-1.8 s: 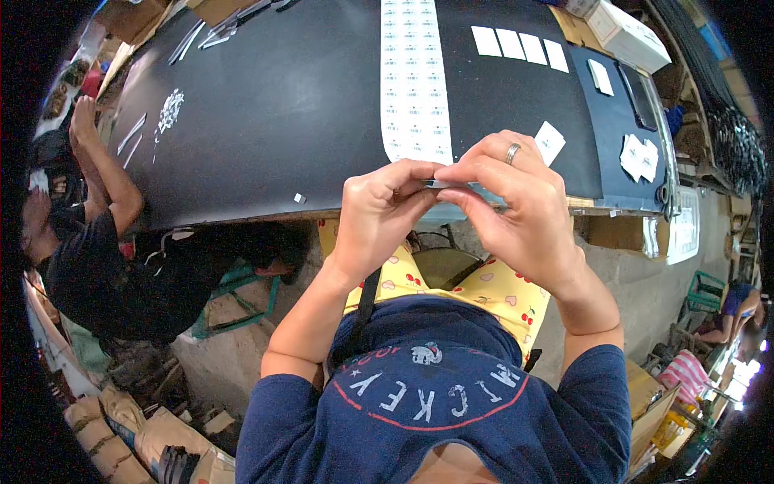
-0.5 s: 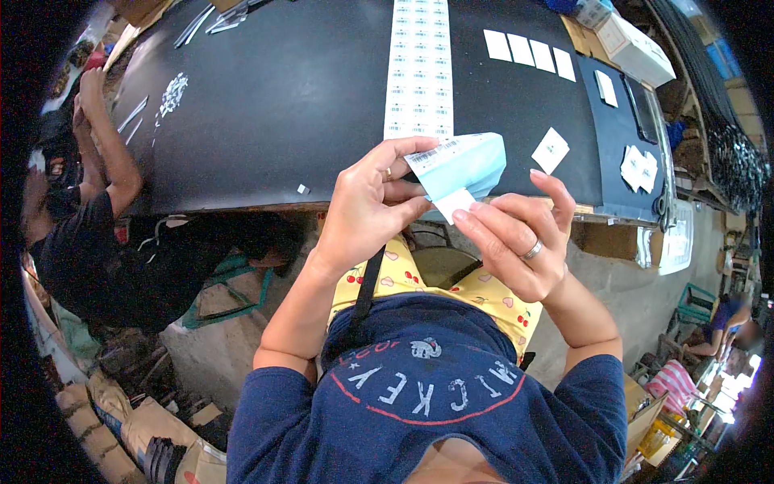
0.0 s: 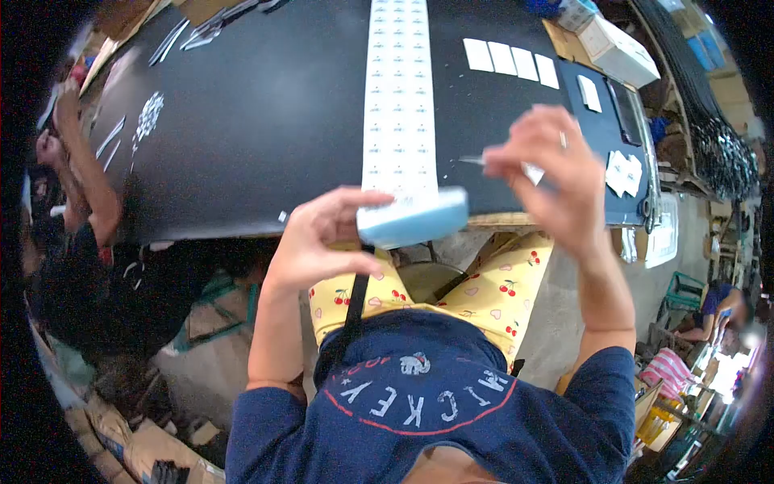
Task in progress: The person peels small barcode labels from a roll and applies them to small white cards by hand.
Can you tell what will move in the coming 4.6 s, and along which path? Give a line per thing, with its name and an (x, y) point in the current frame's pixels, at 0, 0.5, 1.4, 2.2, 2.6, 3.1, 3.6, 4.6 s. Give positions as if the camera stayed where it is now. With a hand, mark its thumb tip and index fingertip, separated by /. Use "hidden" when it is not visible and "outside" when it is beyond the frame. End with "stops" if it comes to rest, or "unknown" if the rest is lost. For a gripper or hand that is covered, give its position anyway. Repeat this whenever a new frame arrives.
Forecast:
long strip of barcode labels: (400, 127) (403, 110) (401, 111) (406, 115) (413, 111) (411, 108) (408, 120) (412, 119)
small barcode label: (474, 160) (488, 51) (480, 51) (521, 87) (543, 160) stops
small white card: (478, 54) (478, 54) (478, 54) (519, 93) (539, 163) stops
left hand: (384, 264)/(384, 198) (347, 258)/(360, 232) (351, 271)/(362, 235) (346, 264)/(360, 234) (351, 258)/(360, 233) (359, 263)/(361, 238) (368, 259)/(365, 244) (363, 252)/(367, 223)
right hand: (504, 172)/(497, 154) (486, 51)/(483, 47) (478, 53)/(476, 48) (519, 84)/(520, 81) (541, 161)/(541, 156) (533, 165)/(537, 160) (542, 163)/(562, 131) (526, 205)/(528, 158)

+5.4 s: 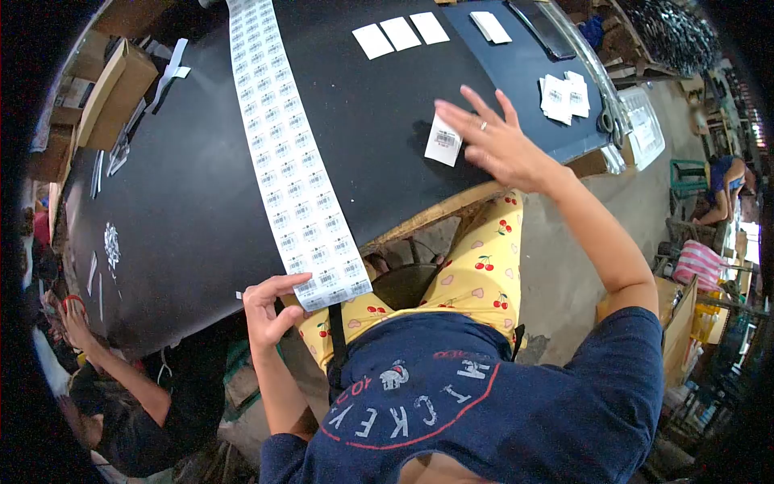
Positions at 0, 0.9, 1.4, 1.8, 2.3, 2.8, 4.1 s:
long strip of barcode labels: (288, 160) (278, 134) (279, 127) (306, 133) (336, 146) (323, 139) (277, 178)
small barcode label: (445, 139) (449, 138) (560, 90) hidden hidden hidden hidden
small white card with barcode: (443, 145) (444, 142) (558, 96) hidden hidden hidden hidden
small white card: (445, 138) (444, 137) (555, 90) (552, 97) stops
left hand: (301, 312)/(303, 279) (304, 291)/(298, 267) (310, 291)/(300, 266) (330, 301)/(319, 252) (324, 296)/(288, 235) (304, 270)/(277, 225) (327, 252)/(310, 218)
right hand: (465, 154)/(443, 117) (442, 141)/(460, 120) (560, 71)/(560, 65) (444, 181)/(468, 117) (390, 284)/(389, 227) (364, 265)/(351, 225) (354, 230)/(348, 215)

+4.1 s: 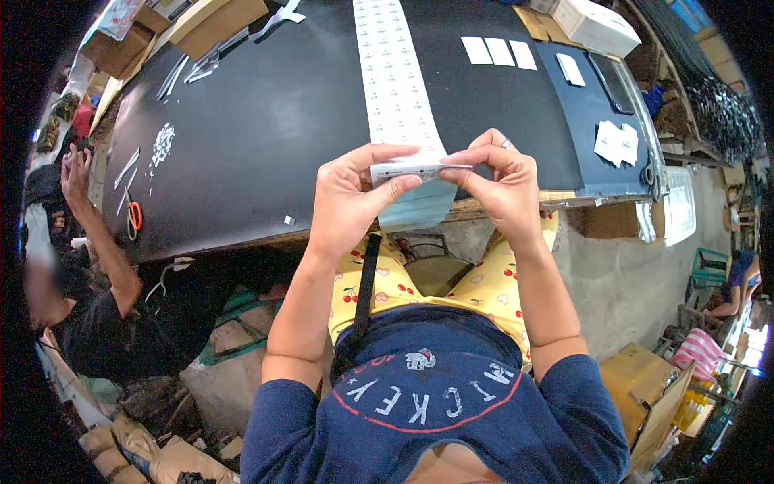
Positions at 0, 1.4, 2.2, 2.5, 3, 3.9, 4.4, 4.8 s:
long strip of barcode labels: (400, 109) (393, 102) (396, 95) (396, 94) (393, 97) (388, 102) stops
left hand: (419, 184)/(416, 151) (405, 174)/(406, 163) (400, 169)/(404, 159) (405, 171)/(409, 161) (404, 172)/(409, 161) (402, 170)/(405, 169) (395, 167)/(402, 162) (391, 167)/(397, 161)
right hand: (446, 177)/(447, 161) (431, 174)/(434, 174) (424, 171)/(425, 162) (423, 170)/(424, 162) (420, 172)/(421, 162) (419, 172)/(419, 164) (417, 178)/(419, 167) (412, 172)/(415, 165)

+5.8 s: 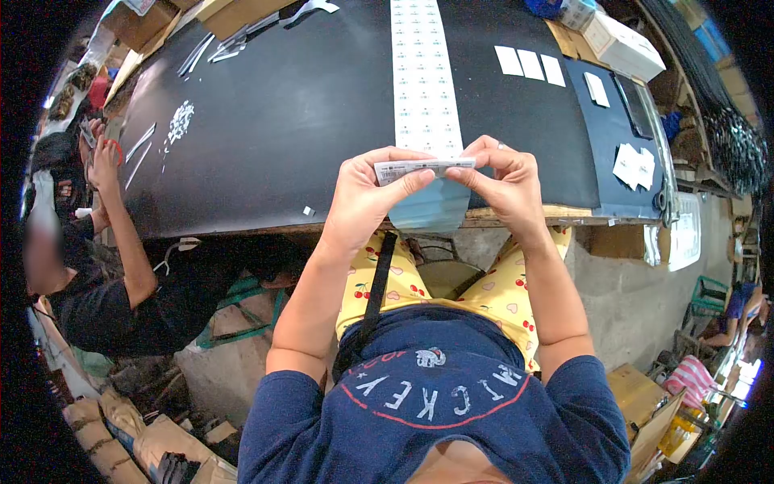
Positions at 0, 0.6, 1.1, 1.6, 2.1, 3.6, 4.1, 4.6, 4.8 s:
long strip of barcode labels: (426, 103) (418, 106) (418, 106) (416, 107) (417, 109) (411, 116) (411, 113) (423, 93) (421, 89)
small barcode label: hidden hidden (462, 171) (459, 173) (455, 176) (445, 184) (466, 173) (520, 55) (514, 55)
left hand: (429, 178)/(429, 160) (435, 183)/(437, 166) (437, 188)/(437, 162) (442, 187)/(444, 166) (438, 177)/(440, 164) (435, 204)/(430, 147) (423, 203)/(420, 148) (410, 246)/(420, 204) (410, 252)/(421, 212)
right hand: (449, 177)/(453, 172) (467, 183)/(464, 158) (470, 183)/(468, 175) (474, 184)/(468, 175) (473, 189)/(463, 177) (478, 193)/(461, 180) (496, 185)/(483, 169) (519, 50)/(517, 47) (513, 54)/(511, 51)

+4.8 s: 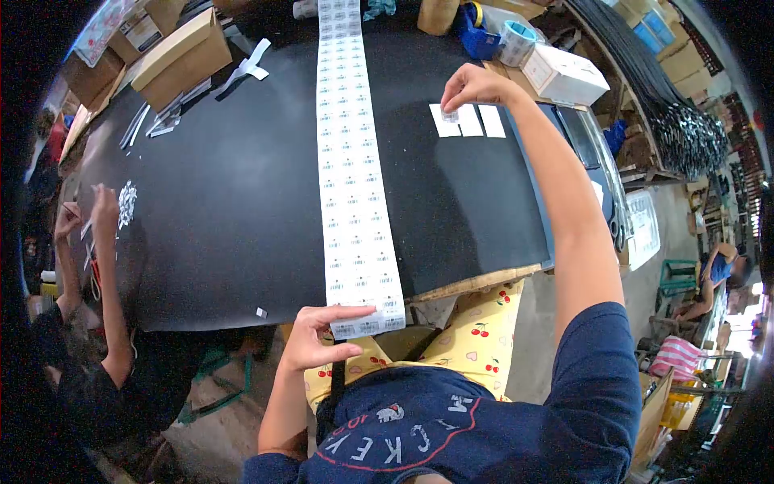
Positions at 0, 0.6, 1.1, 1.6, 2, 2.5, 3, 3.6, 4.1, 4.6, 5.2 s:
long strip of barcode labels: (352, 179) (352, 184) (352, 186) (352, 185) (353, 190) (363, 200) (370, 194) (366, 195) (369, 207) (354, 220) (354, 223)
small barcode label: (449, 114) (446, 118) (445, 118) (445, 119) (477, 172) (495, 212) stops
small white card: (445, 121) (445, 121) (445, 121) (444, 121) (478, 177) (495, 215) stops
small barcode label: hidden hidden hidden hidden hidden hidden hidden (371, 329) (383, 313) (388, 288) (393, 298)
left hand: (363, 351)/(367, 309) (361, 352)/(366, 308) (360, 352)/(365, 308) (359, 350)/(363, 307) (365, 348)/(363, 296) (361, 349)/(341, 276) (366, 338)/(341, 279) (358, 327)/(348, 290) (375, 332)/(363, 290) (375, 310)/(366, 273) (380, 306)/(378, 284)
right hand: (448, 112)/(446, 108) (445, 116)/(441, 112) (443, 117)/(441, 113) (443, 119)/(440, 113) (476, 172)/(476, 166) (495, 215)/(498, 206) (486, 247)/(516, 212) (469, 247)/(493, 209) (475, 240)/(500, 205) (483, 239)/(494, 205) (416, 306)/(406, 301)

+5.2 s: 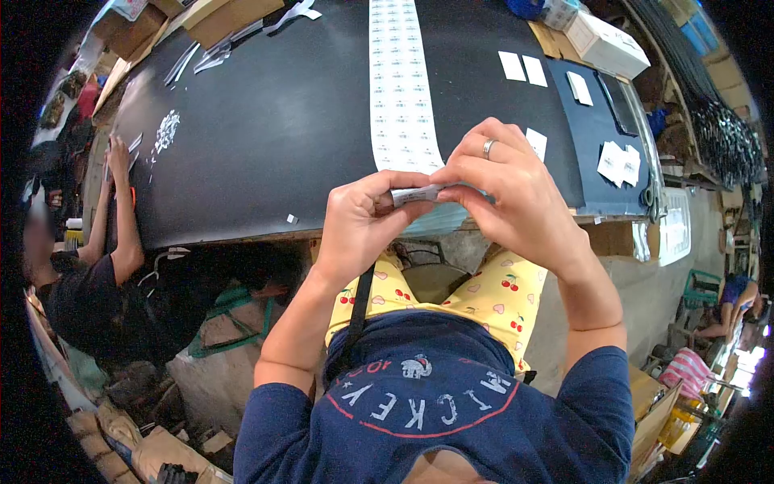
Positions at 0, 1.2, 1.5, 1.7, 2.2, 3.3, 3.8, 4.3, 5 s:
long strip of barcode labels: (403, 111) (400, 127) stops
small barcode label: (433, 191) (436, 184) (437, 185) (442, 190) (440, 193) (444, 205) (444, 210) (445, 207) (435, 194)
left hand: (417, 207)/(418, 183) (352, 149)/(417, 164) (395, 170)/(424, 163) (432, 221)/(428, 164) (430, 213)/(428, 167) (423, 215)/(420, 163) (423, 215)/(421, 165) (428, 224)/(426, 171) (431, 214)/(423, 162)
right hand: (456, 194)/(447, 182) (456, 203)/(443, 183) (458, 195)/(447, 182) (455, 195)/(449, 185) (451, 193)/(451, 190) (464, 229)/(451, 214) (465, 231)/(452, 215) (459, 202)/(450, 200) (453, 187)/(446, 185)

